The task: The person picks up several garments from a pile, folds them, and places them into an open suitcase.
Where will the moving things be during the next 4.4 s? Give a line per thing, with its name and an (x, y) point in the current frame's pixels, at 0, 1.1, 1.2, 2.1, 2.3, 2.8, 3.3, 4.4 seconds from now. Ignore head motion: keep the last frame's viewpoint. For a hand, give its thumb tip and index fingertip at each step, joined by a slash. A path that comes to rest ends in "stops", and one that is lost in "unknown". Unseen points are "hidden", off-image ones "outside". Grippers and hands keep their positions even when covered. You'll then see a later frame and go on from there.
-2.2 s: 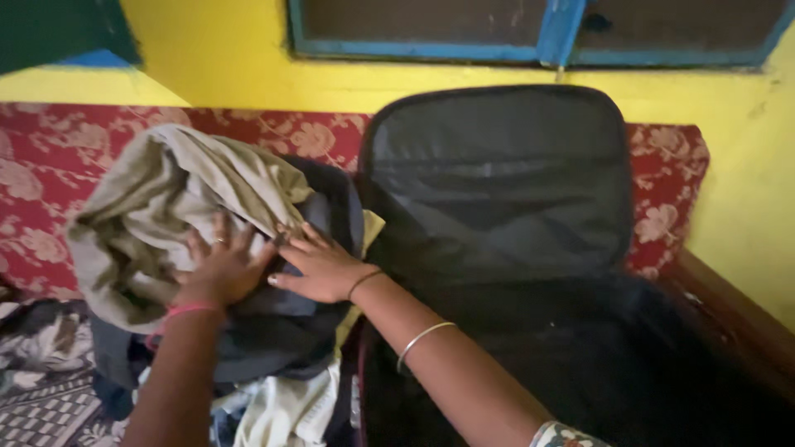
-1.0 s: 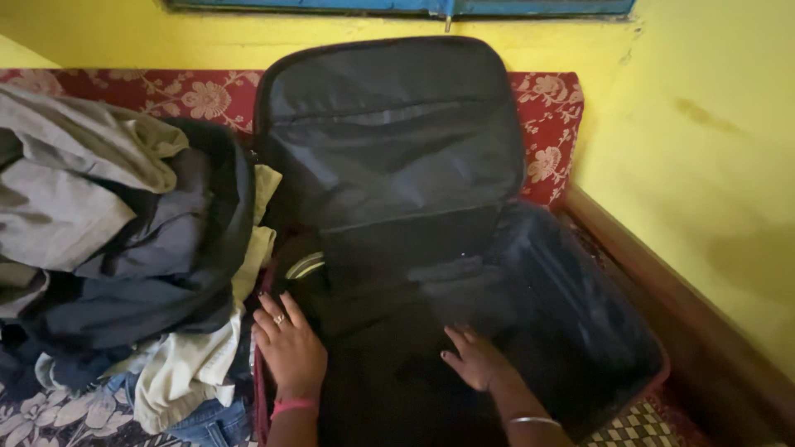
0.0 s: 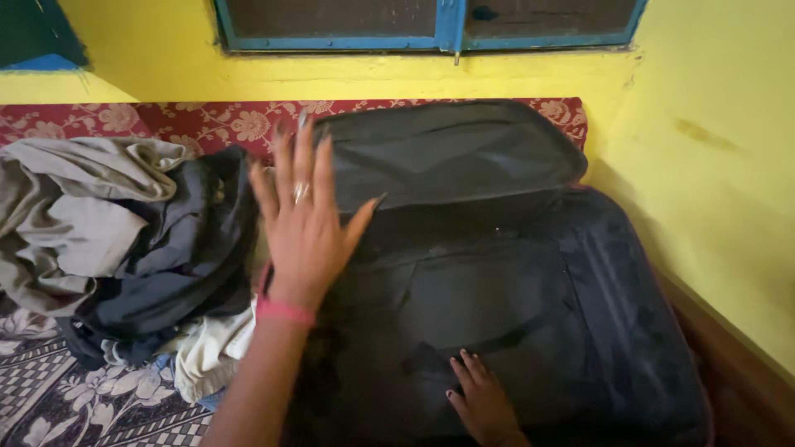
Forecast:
maroon suitcase with black lining: (478, 279) (476, 265) (476, 256) (475, 276) (470, 281) (476, 289) (471, 292) (474, 280)
left hand: (370, 203)/(316, 142) (422, 236)/(398, 214) (426, 244)/(402, 219) (431, 249)/(405, 223) (432, 251)/(407, 224) (432, 254)/(408, 226) (439, 259)/(415, 226) (430, 257)/(408, 226)
right hand: (449, 393)/(454, 360) (458, 383)/(468, 348) (491, 360)/(513, 335) (427, 323)/(436, 303) (452, 248)/(478, 235) (350, 437)/(338, 421) (401, 279)/(429, 258) (468, 312)/(479, 289)

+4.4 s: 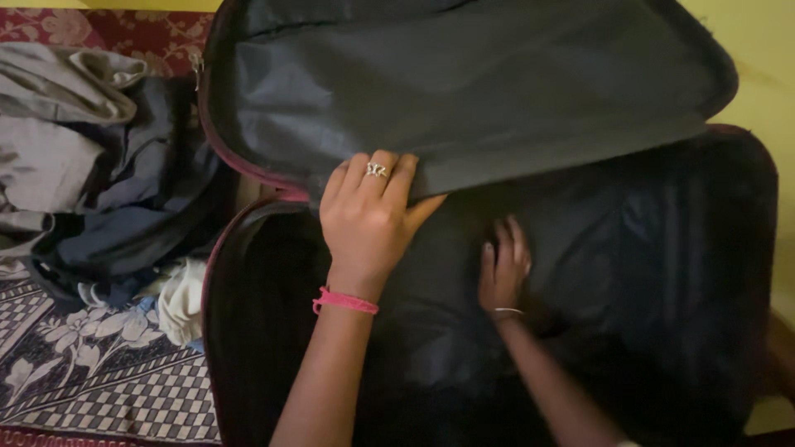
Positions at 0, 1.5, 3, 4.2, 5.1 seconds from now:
maroon suitcase with black lining: (491, 223) (420, 202) (421, 216) stops
left hand: (437, 196)/(411, 157) (316, 289)/(297, 249) (394, 290)/(392, 273) (386, 309)/(379, 285) (396, 298)/(379, 270)
right hand: (470, 257)/(483, 233) (490, 295)/(500, 279) (440, 252)/(428, 248) (424, 305)/(429, 300) (410, 279)/(405, 262)

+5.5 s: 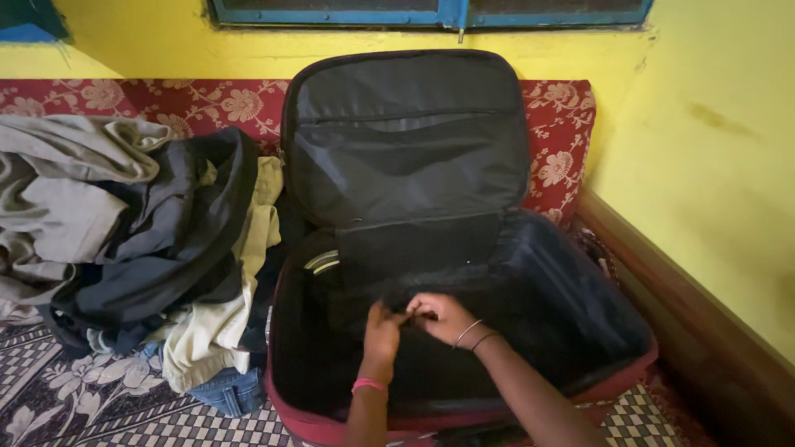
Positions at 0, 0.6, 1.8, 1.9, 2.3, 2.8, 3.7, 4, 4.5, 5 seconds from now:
black strap with buckle: (407, 317) (395, 308) (403, 297) (403, 297) (404, 297) (411, 297) (422, 288) (431, 284) (455, 284) (499, 292)
left hand: (401, 317)/(388, 297) (366, 300)/(369, 304) (390, 299)/(396, 309) (391, 300)/(396, 311) (395, 300)/(396, 319) (402, 306)/(406, 309) (410, 304)/(410, 317) (418, 309)/(417, 319) (436, 334)/(423, 342) (431, 348)/(437, 338)
right hand: (415, 320)/(409, 317) (414, 325)/(408, 317) (415, 301)/(409, 288) (415, 296)/(412, 290) (417, 292)/(411, 285) (424, 280)/(423, 287) (434, 269)/(434, 274) (448, 261)/(445, 269) (481, 248)/(477, 254) (538, 254)/(535, 259)

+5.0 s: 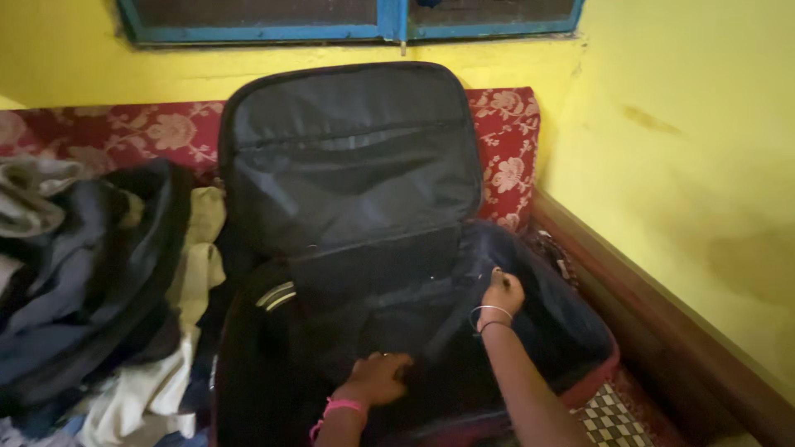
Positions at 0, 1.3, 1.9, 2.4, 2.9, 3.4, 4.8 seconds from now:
black strap with buckle: (462, 310) hidden hidden hidden hidden hidden (344, 338)
left hand: (397, 382)/(403, 368) (390, 377)/(396, 357) (370, 353)/(372, 333) (344, 416)/(341, 383) (369, 438)/(371, 416) (350, 435)/(350, 427) (329, 359)/(324, 347)
right hand: (497, 267)/(495, 272) (522, 333)/(523, 335) (525, 342)/(519, 338) (517, 338)/(508, 330) (473, 334)/(459, 326) (380, 407)/(368, 397) (362, 319)/(363, 316)

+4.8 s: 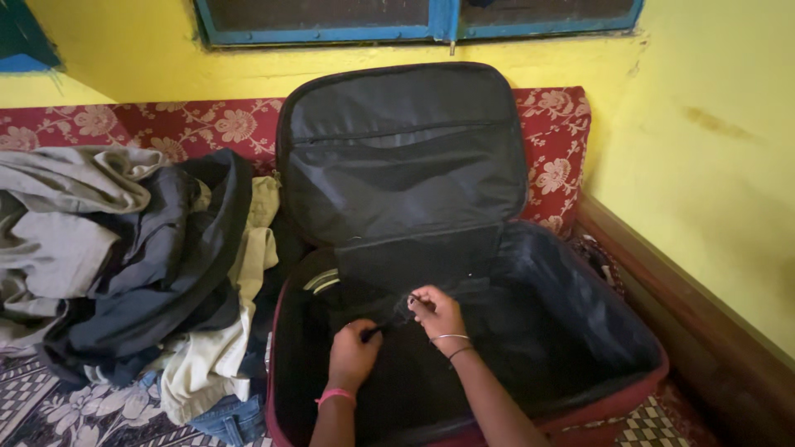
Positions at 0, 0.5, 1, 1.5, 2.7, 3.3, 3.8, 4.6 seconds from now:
black strap with buckle: (394, 318) (391, 313) (389, 309) (395, 318) (406, 335) (422, 346) (423, 350) (401, 342)
left hand: (380, 335)/(375, 324) (369, 321)/(365, 308) (375, 318)/(373, 311) (380, 329)/(375, 303) (390, 374)/(385, 366) (419, 400)/(421, 359) (408, 397)/(413, 369) (387, 348)/(384, 344)
right hand: (410, 301)/(411, 300) (410, 300)/(407, 300) (410, 306)/(399, 290) (399, 333)/(391, 295) (410, 313)/(416, 329) (432, 338)/(443, 337) (438, 345)/(445, 339) (407, 342)/(406, 334)

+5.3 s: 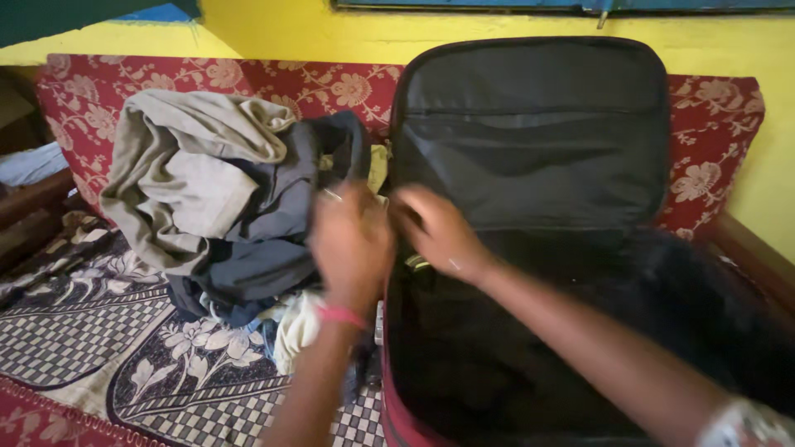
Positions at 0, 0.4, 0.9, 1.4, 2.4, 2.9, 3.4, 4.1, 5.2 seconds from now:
beige-grey garment: (186, 174) (186, 174) (186, 174) (202, 175) (180, 192) (238, 140) (336, 172) (661, 154) (544, 332)
left hand: (373, 207)/(367, 197) (273, 211)/(257, 182) (263, 221)/(245, 198) (265, 203)/(252, 172) (197, 253)/(105, 209) (163, 179)/(154, 181) (214, 83)/(154, 40) (634, 91)/(591, 72) (504, 266)/(504, 261)
right hand: (399, 219)/(397, 201) (283, 218)/(249, 184) (294, 208)/(267, 154) (280, 187)/(281, 178) (286, 151)/(283, 151) (362, 17)/outside outside outside (523, 292)/(518, 260)

